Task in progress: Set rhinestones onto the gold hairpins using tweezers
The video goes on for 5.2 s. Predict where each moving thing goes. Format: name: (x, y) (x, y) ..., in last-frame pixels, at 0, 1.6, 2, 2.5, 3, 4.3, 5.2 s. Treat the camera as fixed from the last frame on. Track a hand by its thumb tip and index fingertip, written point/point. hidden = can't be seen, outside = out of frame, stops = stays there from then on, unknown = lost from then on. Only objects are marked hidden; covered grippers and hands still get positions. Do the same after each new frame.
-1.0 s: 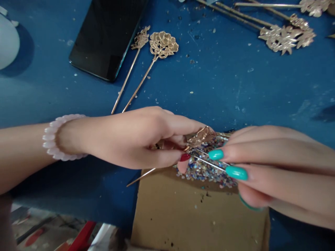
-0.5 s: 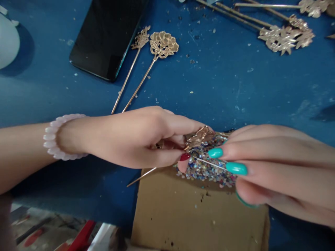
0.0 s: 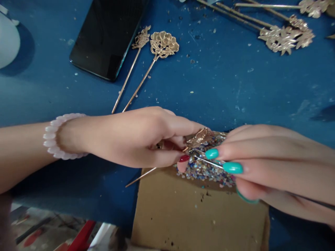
gold hairpin with ornamental head: (185, 149) (185, 149) (185, 149) (185, 149) (186, 150) (181, 151) (165, 155)
metal tweezers: (227, 169) (230, 172) (230, 170) (231, 171) (253, 184) hidden hidden
left hand: (182, 157)/(195, 164) (181, 156)/(200, 158) (178, 158)/(197, 162) (181, 156)/(196, 164) (180, 156)/(211, 152) (187, 164)/(204, 152) (190, 156)/(209, 140)

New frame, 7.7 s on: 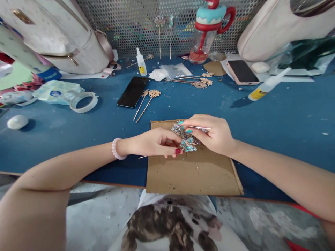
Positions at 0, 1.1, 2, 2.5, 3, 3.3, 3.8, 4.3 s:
gold hairpin with ornamental head: (175, 149) (177, 154) (171, 147) (168, 143) (175, 147) (176, 146) (177, 149) (175, 155)
metal tweezers: (195, 128) (190, 137) (195, 123) (208, 114) (210, 116) (219, 124) (216, 137) (209, 141)
left hand: (181, 154)/(184, 154) (175, 156)/(184, 159) (178, 149)/(184, 148) (175, 137)/(186, 113) (179, 142)/(183, 127) (180, 139)/(185, 121) (181, 142)/(182, 128) (182, 147)/(189, 121)
right hand: (188, 127)/(182, 126) (183, 138)/(179, 137) (188, 124)/(183, 125) (199, 114)/(193, 116) (203, 117)/(197, 117) (209, 125)/(203, 122) (203, 136)/(197, 135) (196, 141)/(192, 140)

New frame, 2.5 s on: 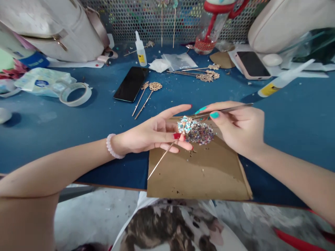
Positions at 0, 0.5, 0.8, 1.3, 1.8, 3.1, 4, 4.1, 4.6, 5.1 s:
gold hairpin with ornamental head: (173, 144) (181, 149) (180, 147) (182, 150) (179, 156) (181, 155) (181, 158) (182, 158) (187, 171) (187, 174)
metal tweezers: (220, 112) (224, 114) (235, 124) (230, 140) (223, 145) (238, 148) (227, 143) (228, 145) (223, 154) (221, 157)
left hand: (181, 137)/(193, 110) (185, 143)/(189, 125) (185, 139)/(192, 118) (186, 142)/(188, 127) (188, 149)/(195, 118) (188, 148)/(200, 131) (185, 149)/(198, 130) (185, 149)/(197, 130) (187, 153)/(196, 138) (185, 154)/(191, 140)
right hand: (209, 111)/(201, 113) (214, 114)/(207, 115) (222, 124)/(215, 121) (212, 136)/(209, 136) (205, 142)/(203, 142) (215, 148)/(210, 145) (206, 139)/(204, 140) (206, 142)/(204, 143) (199, 152)/(200, 151) (198, 156)/(199, 154)

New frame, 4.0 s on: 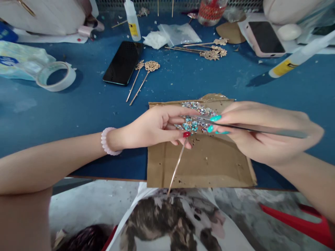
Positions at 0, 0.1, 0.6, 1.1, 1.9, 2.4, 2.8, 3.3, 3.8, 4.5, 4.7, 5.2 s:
gold hairpin with ornamental head: (184, 146) (184, 147) (190, 160) (190, 163) (191, 162) (192, 168) (191, 168) (192, 169) (191, 169) (191, 164) (192, 159) (193, 158)
metal tweezers: (242, 127) (243, 130) (237, 140) (233, 144) (232, 145) (236, 144) (234, 147) (234, 148) (234, 160) (211, 175) (206, 179) (204, 184)
left hand: (188, 136)/(203, 114) (188, 136)/(201, 115) (190, 141)/(200, 124) (188, 142)/(194, 127) (190, 144)/(195, 130) (189, 145)/(194, 132) (188, 145)/(195, 132) (189, 146)/(194, 132) (188, 145)/(193, 132) (187, 139)/(193, 124) (184, 134)/(193, 120) (190, 140)/(196, 121)
right hand: (213, 125)/(214, 125) (213, 127)/(214, 129) (206, 139)/(209, 138) (204, 143)/(207, 141) (202, 142)/(204, 145) (206, 144)/(207, 145) (204, 146)/(206, 145) (206, 145)/(206, 147) (208, 149)/(205, 152) (214, 155)/(204, 154) (197, 159)/(188, 158) (197, 165)/(190, 163)

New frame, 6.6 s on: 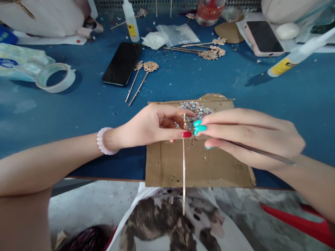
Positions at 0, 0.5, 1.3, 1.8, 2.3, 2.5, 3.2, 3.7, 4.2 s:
metal tweezers: (238, 144) (237, 147) (236, 148) (239, 154) (238, 152) (238, 154) (235, 155) (237, 158) (234, 157)
left hand: (189, 137)/(199, 118) (190, 139)/(199, 122) (189, 139)/(197, 123) (189, 141)/(198, 125) (191, 141)/(198, 125) (189, 142)/(198, 126) stops
right hand: (207, 140)/(203, 134) (202, 139)/(201, 137) (206, 139)/(202, 139) (216, 139)/(203, 144) (206, 142)/(203, 141) (208, 141)/(204, 141) (214, 142)/(202, 144) (210, 145)/(203, 147) (208, 144)/(201, 144)

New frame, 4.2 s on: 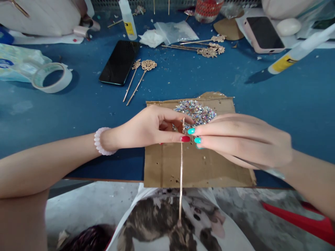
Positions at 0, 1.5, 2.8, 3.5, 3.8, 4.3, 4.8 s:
gold hairpin with ornamental head: (182, 160) (180, 165) (180, 167) stops
metal tweezers: (233, 156) (234, 166) (233, 168) (233, 164) stops
left hand: (188, 141)/(196, 127) (189, 145)/(199, 135) (190, 145)/(195, 140) (189, 145)/(197, 135) (189, 146)/(198, 135) (189, 146)/(199, 135) (189, 148)/(201, 137)
right hand: (207, 143)/(200, 144) (207, 149)/(199, 150) (206, 152)/(199, 154) (202, 148)/(199, 150) (202, 147)/(201, 150) (201, 147)/(199, 151) (200, 147)/(199, 149)

